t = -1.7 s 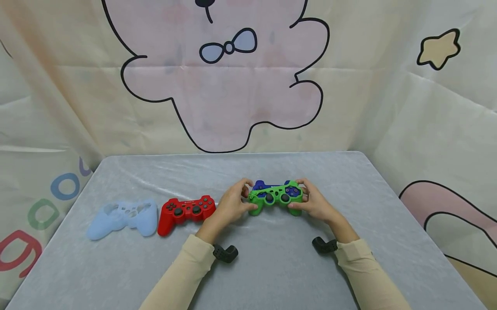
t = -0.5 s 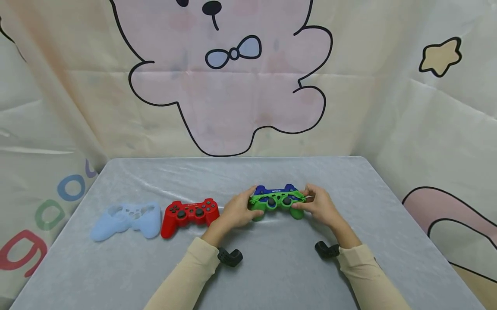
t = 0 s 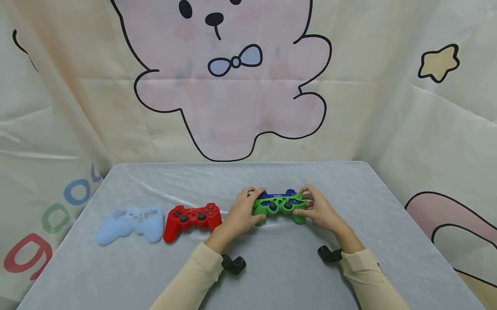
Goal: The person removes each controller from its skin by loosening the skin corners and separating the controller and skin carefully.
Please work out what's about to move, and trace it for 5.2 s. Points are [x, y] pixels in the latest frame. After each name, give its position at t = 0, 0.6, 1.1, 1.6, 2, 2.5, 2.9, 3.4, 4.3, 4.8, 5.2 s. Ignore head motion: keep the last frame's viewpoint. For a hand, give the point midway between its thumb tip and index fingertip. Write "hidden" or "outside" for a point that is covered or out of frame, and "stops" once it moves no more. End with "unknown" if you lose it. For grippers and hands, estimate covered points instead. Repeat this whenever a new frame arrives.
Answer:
left hand: [270, 204] [275, 206] [274, 207] [273, 208] [276, 212] [275, 213] [276, 211] [275, 209] [269, 214] [268, 205] [269, 207]

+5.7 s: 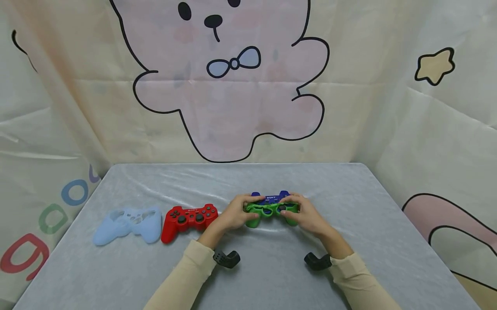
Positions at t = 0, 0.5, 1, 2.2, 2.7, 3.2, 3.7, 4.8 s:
left hand: [266, 207] [266, 207] [265, 206] [258, 211] stops
right hand: [284, 209] [287, 210] [288, 221] [294, 213] [296, 209] stops

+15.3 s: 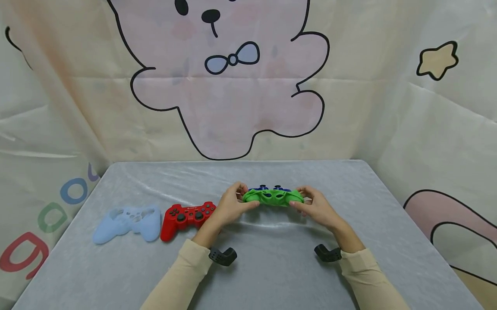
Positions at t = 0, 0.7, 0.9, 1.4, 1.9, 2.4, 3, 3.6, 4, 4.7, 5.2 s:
green silicone controller skin: [273, 197] [274, 198] [274, 199] [274, 199] [274, 200] [273, 200] [274, 204] [270, 204] [264, 203] [266, 209] [269, 216]
left hand: [257, 199] [257, 203] [256, 203] [257, 202] [257, 203] [259, 200] [260, 207] [256, 207] [256, 206] [261, 212] [264, 219]
right hand: [296, 199] [294, 201] [294, 201] [294, 201] [294, 201] [296, 202] [296, 202] [291, 201] [288, 200] [288, 205] [289, 208]

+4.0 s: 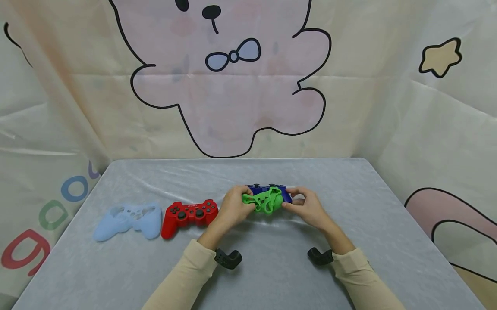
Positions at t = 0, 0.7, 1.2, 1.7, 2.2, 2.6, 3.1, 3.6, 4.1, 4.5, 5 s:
green silicone controller skin: [265, 201] [267, 207] [269, 214] [271, 216] [273, 218] [270, 206] [270, 202] [275, 194] [276, 194] stops
left hand: [257, 204] [262, 211] [265, 217] [268, 219] [275, 223] [271, 209] [263, 201] [262, 193] [261, 195] [262, 204] [265, 207]
right hand: [288, 199] [288, 204] [290, 206] [290, 207] [293, 201] [285, 201] [282, 196] [296, 187] [297, 188] [300, 189] [303, 190]

